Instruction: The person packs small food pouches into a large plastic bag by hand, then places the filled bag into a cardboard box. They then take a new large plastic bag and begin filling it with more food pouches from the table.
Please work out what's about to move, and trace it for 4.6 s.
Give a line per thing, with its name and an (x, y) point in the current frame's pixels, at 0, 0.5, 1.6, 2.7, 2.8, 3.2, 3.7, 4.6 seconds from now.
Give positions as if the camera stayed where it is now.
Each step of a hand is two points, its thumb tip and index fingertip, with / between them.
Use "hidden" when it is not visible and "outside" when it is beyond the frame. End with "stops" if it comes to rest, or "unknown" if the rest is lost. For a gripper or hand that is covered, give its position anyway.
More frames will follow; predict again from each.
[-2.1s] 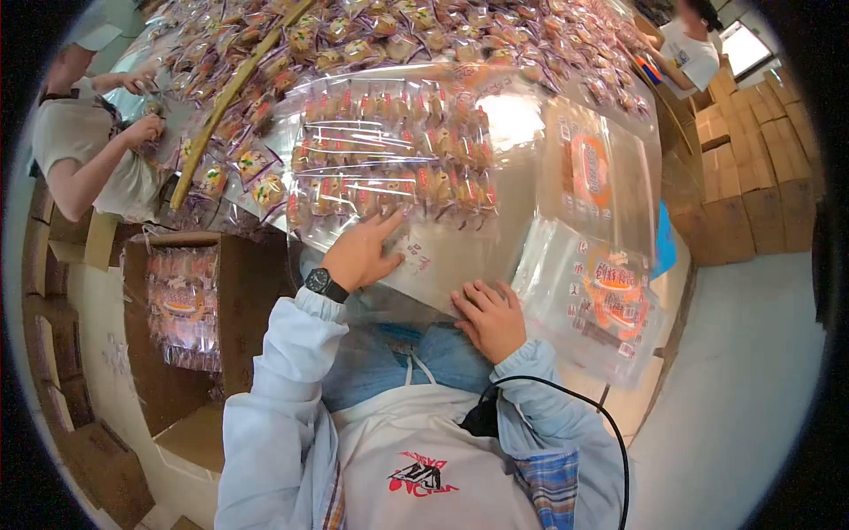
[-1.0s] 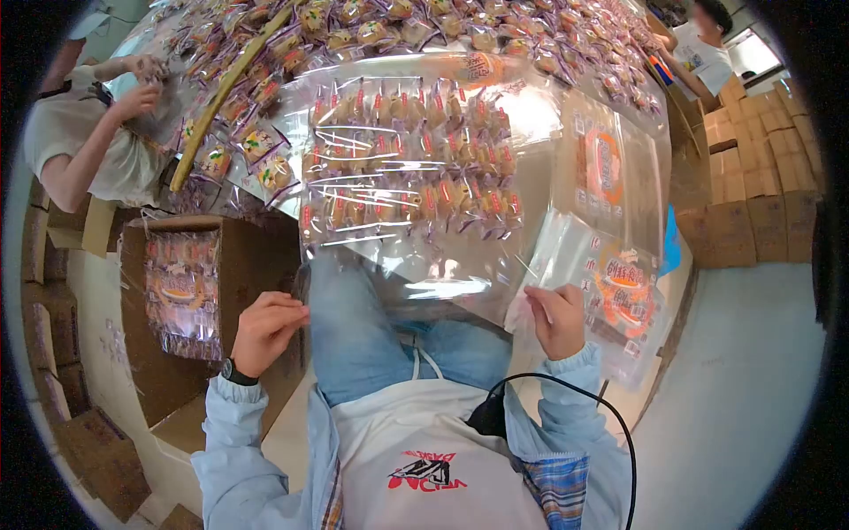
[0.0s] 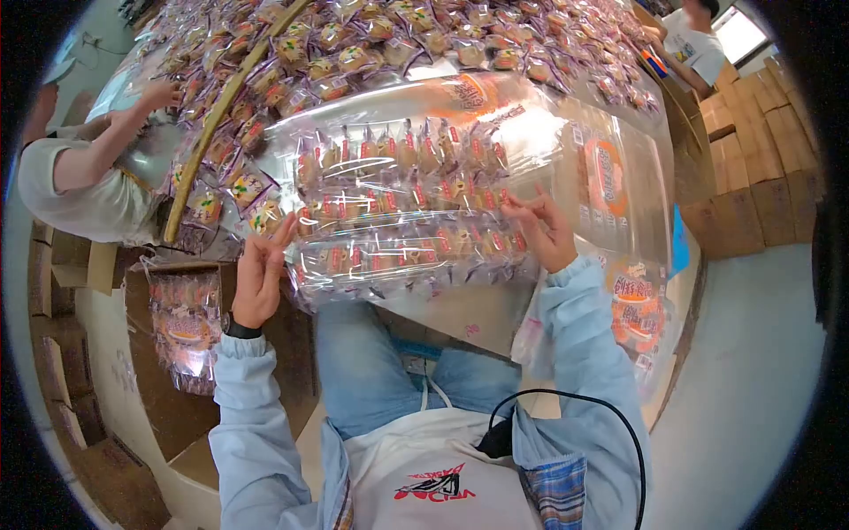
large plastic bag filled with pouches: (405, 209) (405, 209) (408, 209) (403, 210) (405, 211) (408, 206) (403, 205) (375, 392)
left hand: (276, 249)/(276, 252) (272, 209)/(274, 221) (301, 226)/(288, 225) (390, 202)/(295, 192) (400, 213)/(293, 192) (374, 207)/(291, 190) (347, 212)/(293, 199) (290, 399)/(267, 330)
right hand: (520, 214)/(516, 210) (527, 186)/(529, 194) (519, 210)/(515, 207) (428, 207)/(525, 177) (422, 212)/(520, 178) (457, 197)/(526, 175) (481, 186)/(502, 185) (525, 314)/(500, 285)

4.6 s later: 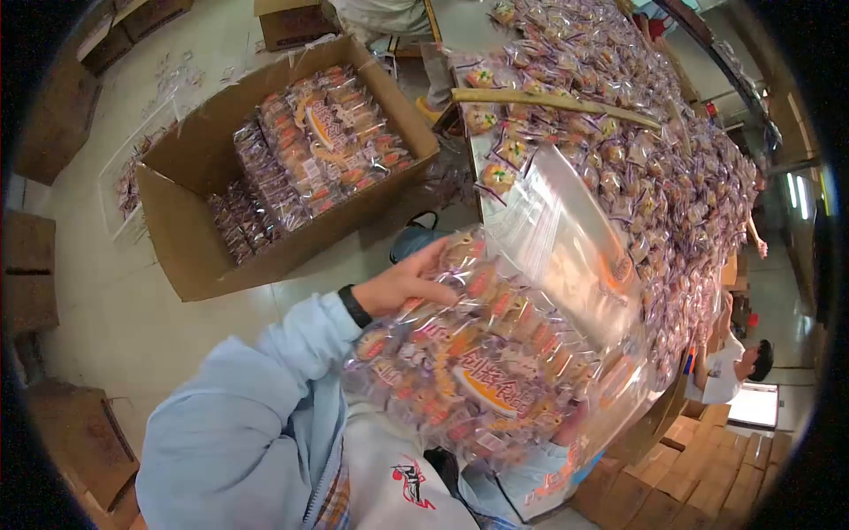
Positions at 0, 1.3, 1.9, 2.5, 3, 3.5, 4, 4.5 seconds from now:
large plastic bag filled with pouches: (471, 355) (322, 141) (339, 126) (359, 123) stops
large clear printed plastic bag: (573, 245) (573, 245) (573, 245) (573, 245) (553, 235) (704, 278) (651, 360) (604, 385)
left hand: (453, 302)/(470, 243) (257, 126)/(271, 122) (335, 93)/(322, 59) (407, 132)/(410, 100) (548, 277)/(562, 252) (549, 280)/(562, 251) (606, 272)/(627, 229) (671, 348)/(662, 350)
right hand: (572, 395)/(564, 371) (437, 230)/(436, 215) (518, 284)/(520, 275) (557, 275)/(581, 266) (633, 247)/(627, 243) (790, 266)/(798, 265) (738, 444)/(745, 427) (705, 471)/(706, 468)

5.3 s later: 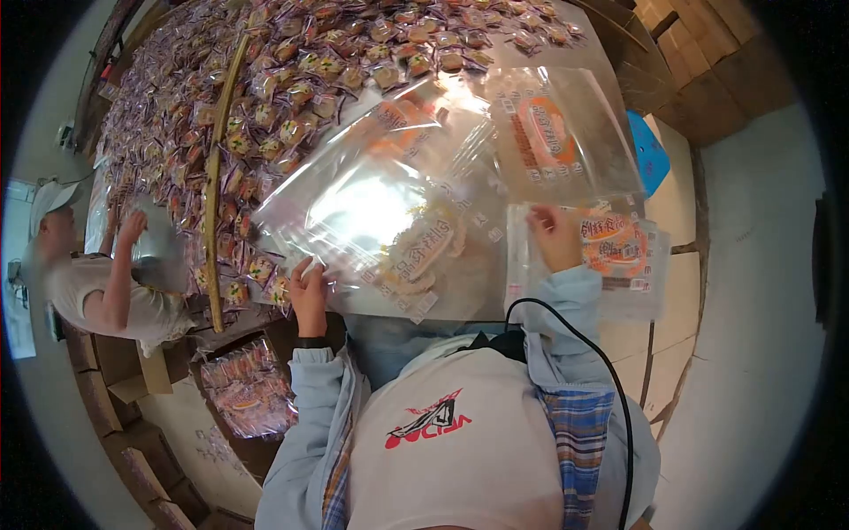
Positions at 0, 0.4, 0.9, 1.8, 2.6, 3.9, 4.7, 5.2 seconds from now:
large clear printed plastic bag: (418, 245) (412, 256) (427, 246) (560, 300) (449, 157) (402, 187) (416, 215) (432, 223)
left hand: (317, 266)/(308, 258) (340, 266)/(292, 247) (385, 260)/(371, 241) (446, 243)/(458, 193) (358, 260)/(357, 251) (355, 295)/(345, 285) (425, 270)/(416, 258) (386, 248)/(387, 241)
right hand: (530, 218)/(534, 209) (494, 269)/(501, 237) (518, 257)/(514, 254) (690, 281)/(684, 256) (526, 57)/(538, 27) (468, 278)/(454, 272) (487, 309)/(480, 308) (529, 266)/(532, 250)

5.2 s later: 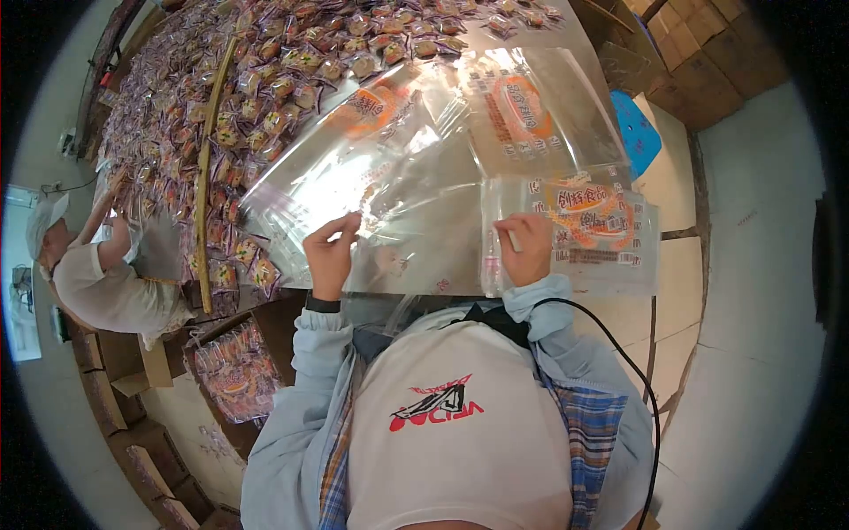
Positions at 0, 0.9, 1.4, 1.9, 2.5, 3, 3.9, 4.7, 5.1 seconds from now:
large clear printed plastic bag: (405, 199) (393, 179) (400, 160) (372, 150) (403, 141) (393, 154) (375, 160) (352, 174) (344, 166)
left hand: (353, 219)/(355, 213) (317, 201)/(303, 189) (395, 211)/(389, 194) (469, 275)/(468, 251) (405, 237)/(385, 208) (415, 259)/(403, 240) (416, 240)/(385, 204) (403, 231)/(371, 200) (376, 220)/(345, 198)
right hand: (499, 234)/(499, 216) (503, 207)/(514, 189) (448, 252)/(429, 224) (345, 173)/(347, 92) (395, 208)/(385, 172) (377, 181)/(367, 135) (398, 179)/(412, 133) (403, 214)/(398, 187) (434, 136)/(434, 119)

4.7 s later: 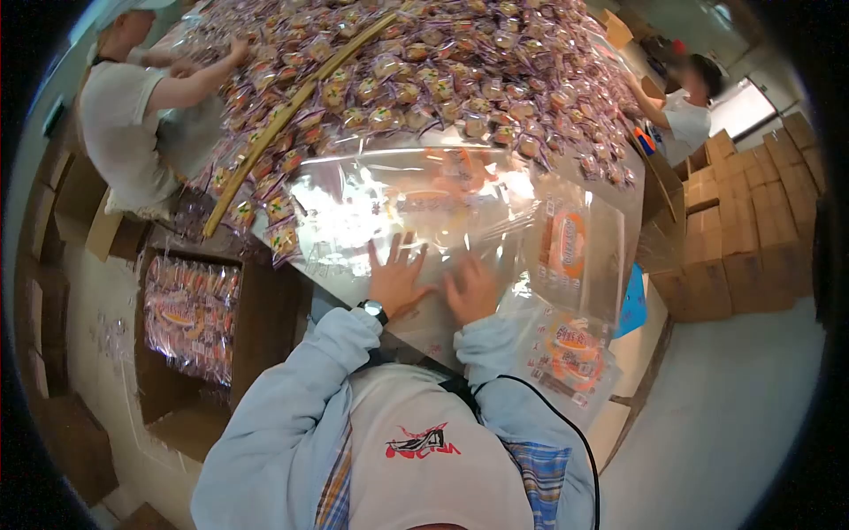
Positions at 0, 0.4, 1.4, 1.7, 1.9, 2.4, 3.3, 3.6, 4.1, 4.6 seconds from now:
handful of purple-edged food pouches: hidden hidden hidden hidden hidden hidden (561, 294) (520, 331) stops
left hand: (433, 287)/(422, 245) (418, 264)/(403, 228) (420, 263)/(401, 229) (419, 262)/(407, 228) (422, 261)/(409, 224) (421, 266)/(410, 227) (419, 300)/(426, 282) (421, 319)/(428, 304) (401, 344)/(408, 326) (406, 356)/(411, 327)
right hand: (449, 277)/(458, 253) (517, 236)/(525, 223) (476, 123)/(498, 86) (480, 124)/(491, 98) (478, 114)/(489, 88) (465, 99)/(475, 81) (542, 299)/(576, 286) (509, 335)/(529, 324) (499, 329)/(531, 318) (506, 330)/(535, 318)

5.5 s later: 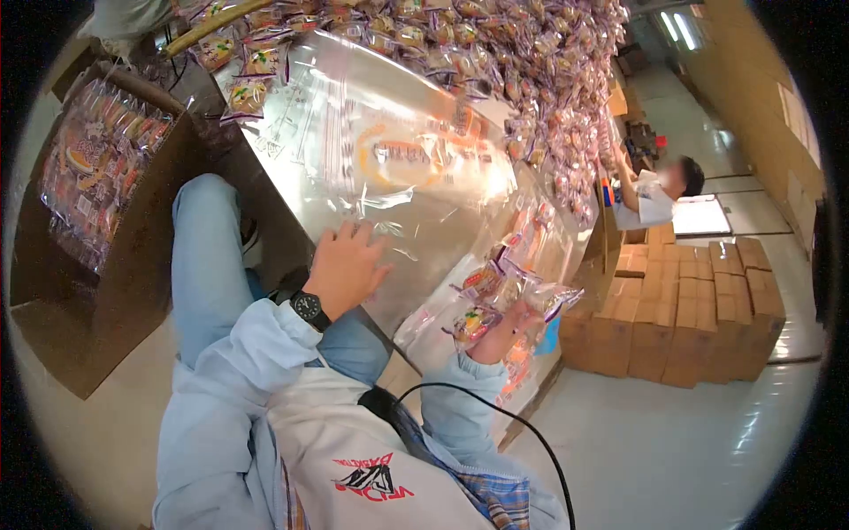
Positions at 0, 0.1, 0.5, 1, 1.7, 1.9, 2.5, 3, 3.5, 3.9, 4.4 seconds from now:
large clear printed plastic bag: (398, 162) (398, 162) (389, 168) (391, 155) (377, 170) (392, 153) (386, 146) (379, 151) (382, 136) (386, 134) (412, 143)
handful of purple-edged food pouches: (508, 298) (513, 299) (512, 291) (502, 307) (528, 319) (513, 357) (437, 261) (424, 255) (430, 255) (444, 233) (408, 201)
left hand: (383, 274)/(381, 234) (383, 261)/(382, 224) (360, 264)/(351, 232) (363, 242)/(366, 225) (363, 198)/(364, 187) (371, 165)/(372, 147) (377, 243)/(384, 220) (365, 258)/(362, 240) (364, 226)/(365, 219) (370, 219)/(369, 208) (416, 227)/(418, 213)
right hand: (519, 299)/(522, 290) (522, 298)/(529, 285) (528, 294)/(532, 276) (505, 317)/(507, 289) (525, 319)/(542, 295) (505, 328)/(509, 301) (435, 288)/(453, 253) (422, 286)/(439, 248) (427, 283)/(445, 250) (434, 262)/(458, 233) (404, 240)/(421, 208)

